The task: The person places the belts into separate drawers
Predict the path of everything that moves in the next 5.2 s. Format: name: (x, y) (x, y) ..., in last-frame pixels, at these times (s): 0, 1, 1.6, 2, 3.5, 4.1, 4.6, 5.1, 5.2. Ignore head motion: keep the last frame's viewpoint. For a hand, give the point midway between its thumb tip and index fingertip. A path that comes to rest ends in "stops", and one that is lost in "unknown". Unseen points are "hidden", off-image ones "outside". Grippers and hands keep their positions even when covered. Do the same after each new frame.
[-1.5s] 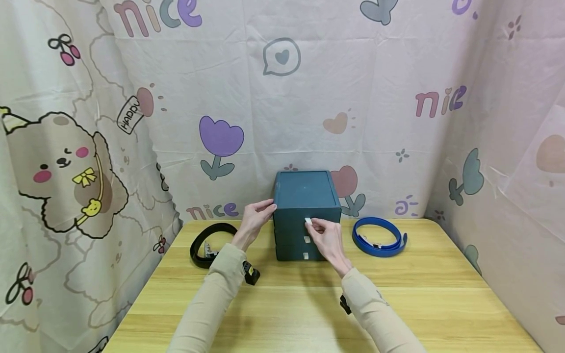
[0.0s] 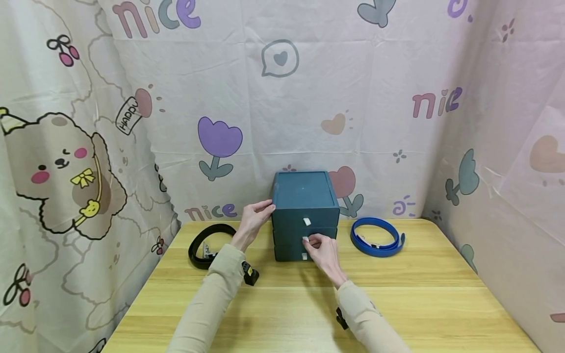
teal middle drawer with white tab: (305, 237) (305, 241) (306, 245) (306, 249) (307, 258) stops
right hand: (299, 245) (300, 250) (300, 258) (300, 265) (300, 287) (319, 280) (361, 254) (372, 246) (373, 246)

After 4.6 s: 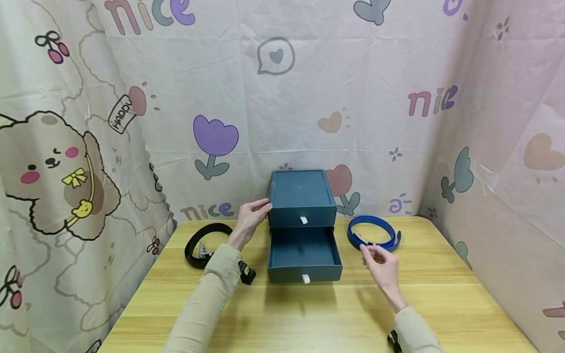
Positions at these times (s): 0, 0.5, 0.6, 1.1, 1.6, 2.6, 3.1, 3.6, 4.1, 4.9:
right hand: (358, 252) (368, 245) (370, 245) (371, 246) (371, 250) (376, 256) (377, 254) stops

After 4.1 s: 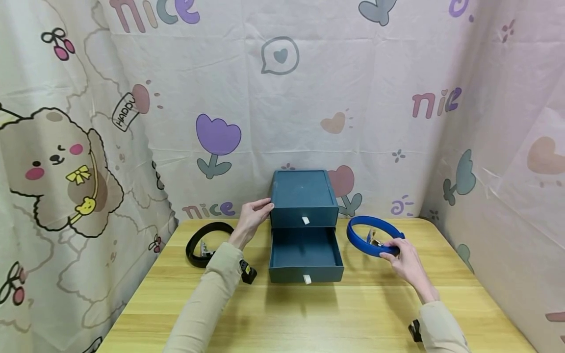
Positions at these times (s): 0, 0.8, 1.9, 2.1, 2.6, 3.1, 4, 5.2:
coiled blue belt: (374, 236) (373, 232) (354, 243) (346, 246) (332, 247) (317, 248) (307, 250) (304, 245)
right hand: (380, 254) (382, 252) (365, 265) (358, 267) (343, 268) (327, 267) (317, 266) (311, 256)

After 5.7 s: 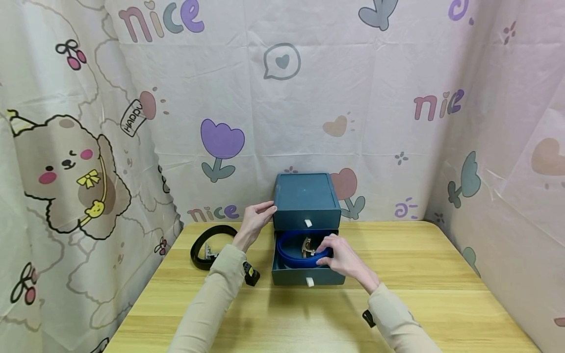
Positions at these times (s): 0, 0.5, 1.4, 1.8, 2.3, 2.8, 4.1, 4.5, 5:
right hand: (311, 261) (310, 264) (312, 265) (313, 266) (308, 262) (308, 257) (311, 277) (306, 286) (304, 290)

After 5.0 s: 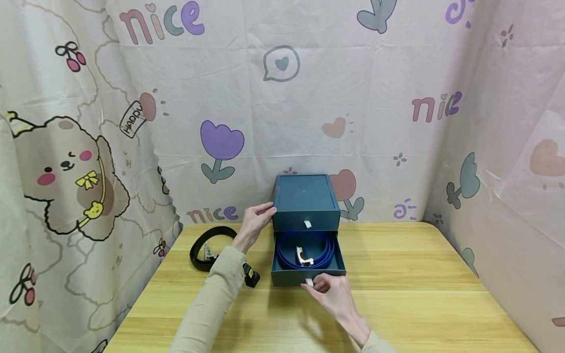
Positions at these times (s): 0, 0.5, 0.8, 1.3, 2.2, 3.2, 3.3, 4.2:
teal middle drawer with white tab: (308, 263) (307, 262) (307, 262) (307, 260) (307, 256) (307, 252) stops
right hand: (303, 292) (304, 290) (304, 289) (303, 286) (301, 278) (302, 270) (302, 269) (300, 261)

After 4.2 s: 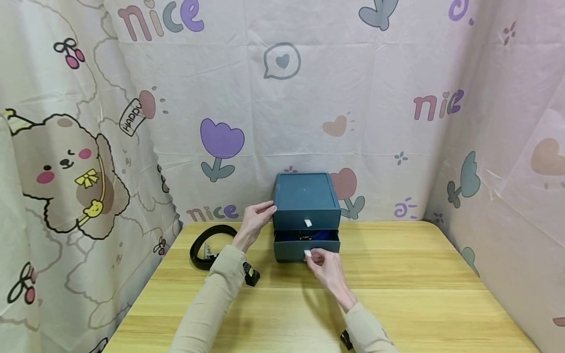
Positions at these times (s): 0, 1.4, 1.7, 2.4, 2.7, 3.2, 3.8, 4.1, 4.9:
left hand: (269, 206) (269, 206) (269, 206) (269, 206) (269, 206) (268, 206) (262, 212) (271, 232) (301, 262)
right hand: (301, 259) (301, 249) (301, 247) (301, 245) (300, 246) (304, 240) (328, 208) (333, 201) (331, 201)

